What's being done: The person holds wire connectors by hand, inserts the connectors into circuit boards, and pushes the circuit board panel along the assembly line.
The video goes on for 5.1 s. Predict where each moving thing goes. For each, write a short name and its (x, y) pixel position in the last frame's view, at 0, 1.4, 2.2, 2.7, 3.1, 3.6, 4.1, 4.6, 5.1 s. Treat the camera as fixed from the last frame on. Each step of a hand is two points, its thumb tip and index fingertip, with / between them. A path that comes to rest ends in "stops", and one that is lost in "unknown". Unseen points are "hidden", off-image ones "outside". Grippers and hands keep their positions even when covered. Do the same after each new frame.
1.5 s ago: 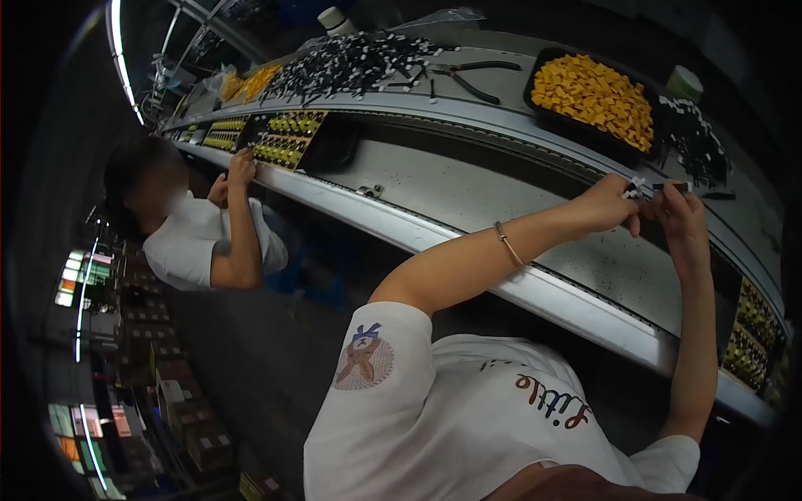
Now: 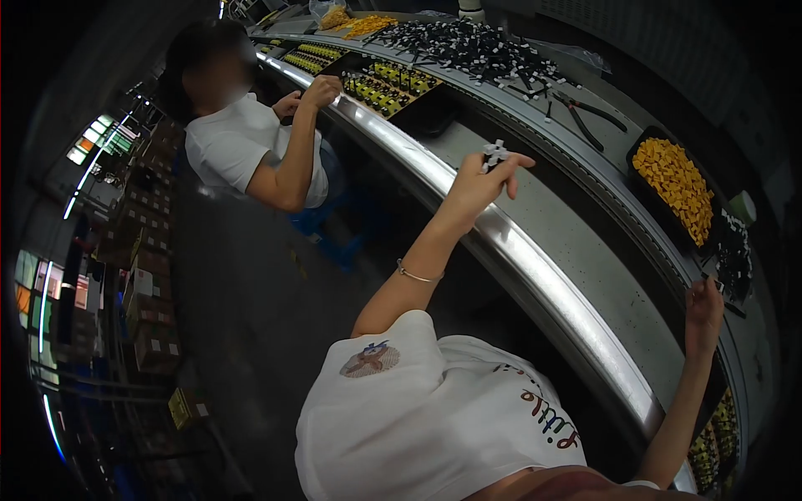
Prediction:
yellow circuit board panel: (386, 88) (386, 88) (411, 109) (394, 95) (391, 85) (412, 95) (391, 84) (390, 81) (388, 75)
bunch of black wires with white connectors: (495, 154) (340, 98) (341, 98) (328, 86) (322, 81) (305, 87) (313, 114) (334, 111) (315, 105)
black wire with white connector: (717, 284) (690, 284) (605, 236) (487, 161) (448, 125) (448, 113) (454, 102) (400, 100) (374, 97)
left hand: (519, 159)/(533, 172) (347, 95)/(339, 100) (344, 94)/(348, 96) (335, 81)/(343, 89) (331, 76)/(340, 83) (317, 78)/(325, 81) (322, 105)/(322, 89) (331, 101)/(338, 88) (323, 94)/(328, 77)
right hand: (712, 285)/(706, 283) (677, 287)/(676, 296) (588, 255)/(595, 257) (483, 172)/(483, 161) (453, 131)/(450, 118) (454, 117)/(451, 106) (454, 111)/(446, 99) (411, 99)/(398, 86) (385, 94)/(380, 83)

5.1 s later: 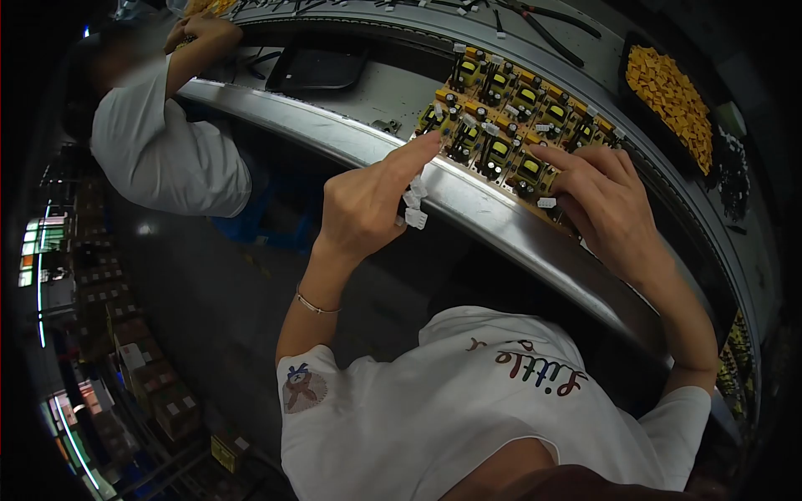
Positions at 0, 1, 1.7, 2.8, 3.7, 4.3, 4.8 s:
bunch of black wires with white connectors: (414, 203) (538, 73) (418, 39) (376, 124) (402, 227) (404, 228) (411, 227)
black wire with white connector: (548, 203) (662, 172) (652, 194) (568, 181) (558, 203) stops
left hand: (409, 168)/(427, 139) (499, 81)/(542, 64) (461, 60)/(473, 40) (424, 125)/(423, 112) (439, 225)/(449, 222) (439, 228)/(450, 221) (446, 227)/(455, 223)
right hand: (564, 199)/(566, 186) (649, 183)/(652, 179) (628, 207)/(634, 199) (546, 189)/(554, 183) (543, 199)/(546, 194) stops

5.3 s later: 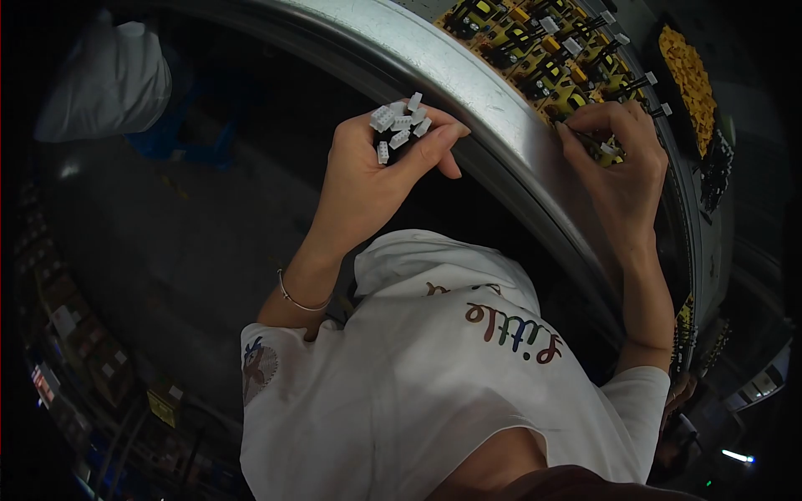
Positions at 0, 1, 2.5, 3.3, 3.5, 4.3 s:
bunch of black wires with white connectors: (400, 123) (407, 127) (425, 138) (529, 175) (568, 200) (563, 249)
black wire with white connector: (597, 142) (600, 146) (612, 130) stops
left hand: (453, 133)/(461, 129) (457, 138)/(463, 134) (472, 152)/(479, 150) (564, 195)/(570, 213) (595, 223)/(599, 234) (587, 264)/(596, 248)
right hand: (575, 132)/(582, 130) (578, 139)/(585, 135) (601, 122)/(619, 126) (639, 156)/(658, 144) (614, 225)/(618, 205) (626, 251)/(629, 242)

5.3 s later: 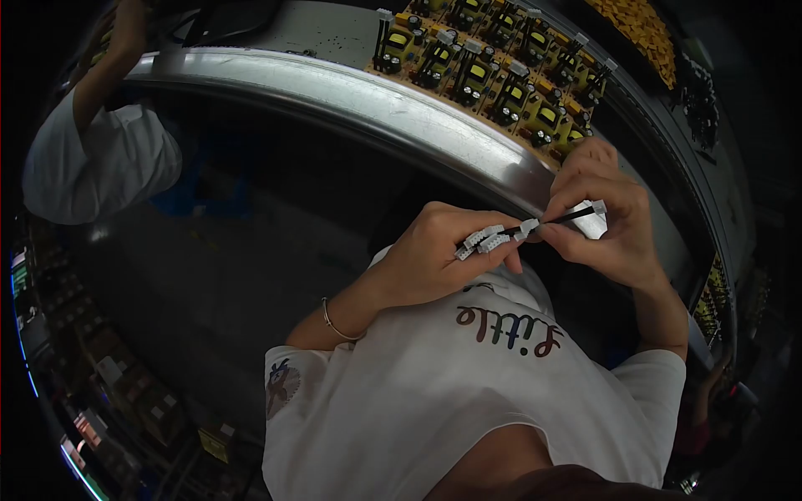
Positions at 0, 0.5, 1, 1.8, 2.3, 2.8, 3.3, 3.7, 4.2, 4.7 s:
bunch of black wires with white connectors: (489, 238) (480, 228) (474, 228) (473, 227) (473, 223) (475, 211) (506, 246) (485, 210) (482, 219) (486, 246)
black wire with white connector: (573, 215) (572, 154) (566, 150) (565, 159) (569, 155) (559, 129) stops
black wire with white connector: hidden hidden hidden hidden hidden (494, 191) (536, 233) (530, 269) (550, 234) (565, 248)
left hand: (511, 246)/(525, 233) (504, 238)/(516, 235) (498, 238)/(511, 235) (498, 236)/(510, 234) (498, 233)/(508, 229) (501, 223)/(510, 223) (528, 255)/(532, 260) (515, 235)/(525, 239) (531, 251)/(533, 239) (521, 264)/(523, 247)
right hand: (548, 233)/(555, 222) (562, 156)/(568, 148) (558, 153)/(564, 145) (558, 160)/(566, 152) (563, 157)/(566, 150) (564, 152)/(568, 123) (555, 236)/(549, 225) (559, 264)/(553, 245) (554, 251)/(563, 227) (548, 265)/(556, 251)

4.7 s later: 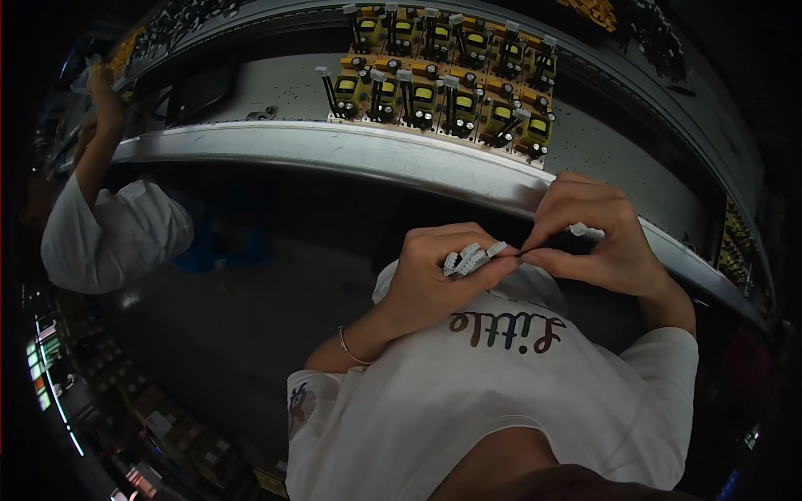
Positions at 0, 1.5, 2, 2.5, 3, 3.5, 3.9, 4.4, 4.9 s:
bunch of black wires with white connectors: (470, 258) (464, 249) (466, 246) (467, 244) (470, 242) (471, 243) (450, 209) (500, 145) (419, 170)
black wire with white connector: (549, 243) (564, 159) (567, 152) (566, 149) (571, 147) (556, 143) (551, 119) stops
left hand: (509, 268)/(508, 251) (504, 259)/(500, 251) (506, 258)/(501, 247) (502, 255)/(503, 244) (510, 256)/(504, 245) (511, 254)/(506, 246) (465, 213)/(489, 167) (451, 146)/(519, 88) (421, 128)/(431, 90)
right hand: (534, 264)/(538, 249) (550, 162)/(558, 154) (551, 159)/(558, 149) (551, 157)/(560, 147) (553, 153)/(564, 146) (552, 150)/(560, 142) (562, 155)/(569, 111) (588, 133)/(579, 113) (583, 115)/(579, 98)

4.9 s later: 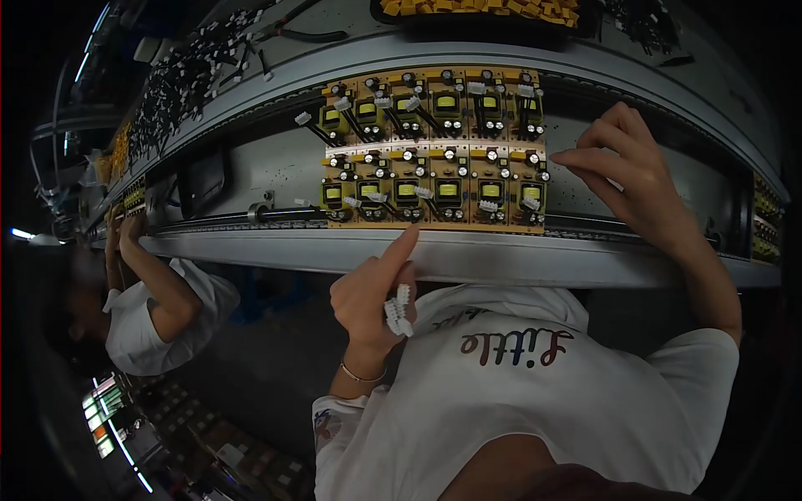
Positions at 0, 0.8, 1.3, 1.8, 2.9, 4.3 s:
bunch of black wires with white connectors: (400, 311) (290, 276) (291, 273) (291, 267) (264, 265) (288, 203)
left hand: (397, 256)/(395, 222) (283, 235)/(288, 210) (288, 231)/(292, 208) (290, 225)/(292, 201) (260, 234)/(277, 211) (304, 183)/(317, 176)
right hand: (575, 171)/(568, 155) (454, 96)/(456, 84) (453, 87)/(460, 77) (579, 125)/(573, 103) (606, 184)/(614, 165) (542, 350)/(560, 317)

